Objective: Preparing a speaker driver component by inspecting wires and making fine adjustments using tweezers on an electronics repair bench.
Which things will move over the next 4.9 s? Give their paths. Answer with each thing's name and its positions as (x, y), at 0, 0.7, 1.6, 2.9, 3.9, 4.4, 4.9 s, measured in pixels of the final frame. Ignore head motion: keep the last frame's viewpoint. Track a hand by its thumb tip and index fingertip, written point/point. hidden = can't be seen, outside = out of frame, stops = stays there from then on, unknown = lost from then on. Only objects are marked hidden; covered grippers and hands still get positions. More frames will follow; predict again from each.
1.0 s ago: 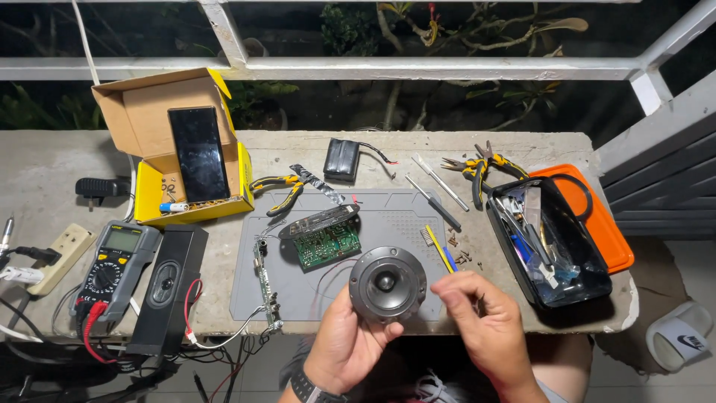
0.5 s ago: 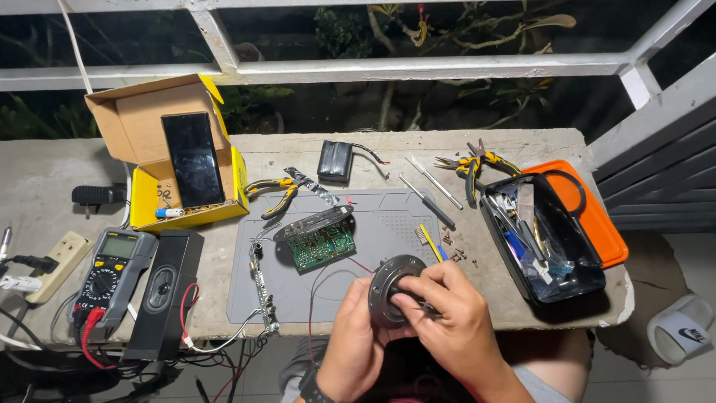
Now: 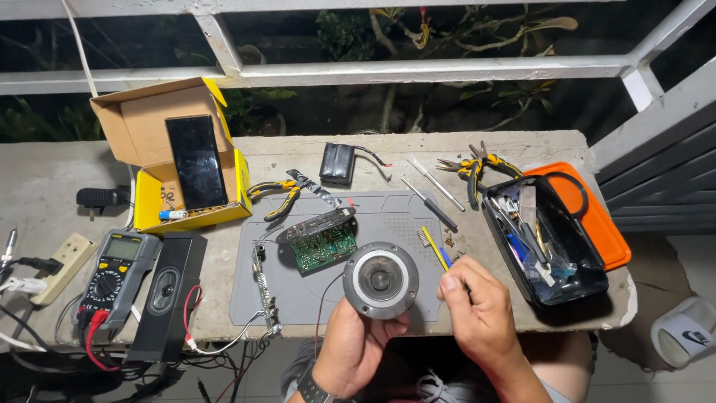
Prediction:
round black speaker driver with wires: (380, 280) (402, 298) (463, 255) (453, 256) (413, 267) (408, 239) (406, 233)
left hand: (379, 286)/(396, 283) (384, 285)/(380, 299) (345, 292)/(397, 271) (395, 191)/(422, 158) (407, 301)/(383, 245) (404, 280)/(402, 266) (420, 255)/(354, 213)
right hand: (444, 277)/(442, 302) (407, 288)/(405, 261) (477, 258)/(486, 238) (470, 261)/(478, 240) (429, 291)/(434, 276) (412, 288)/(404, 285) (478, 278)/(472, 258)

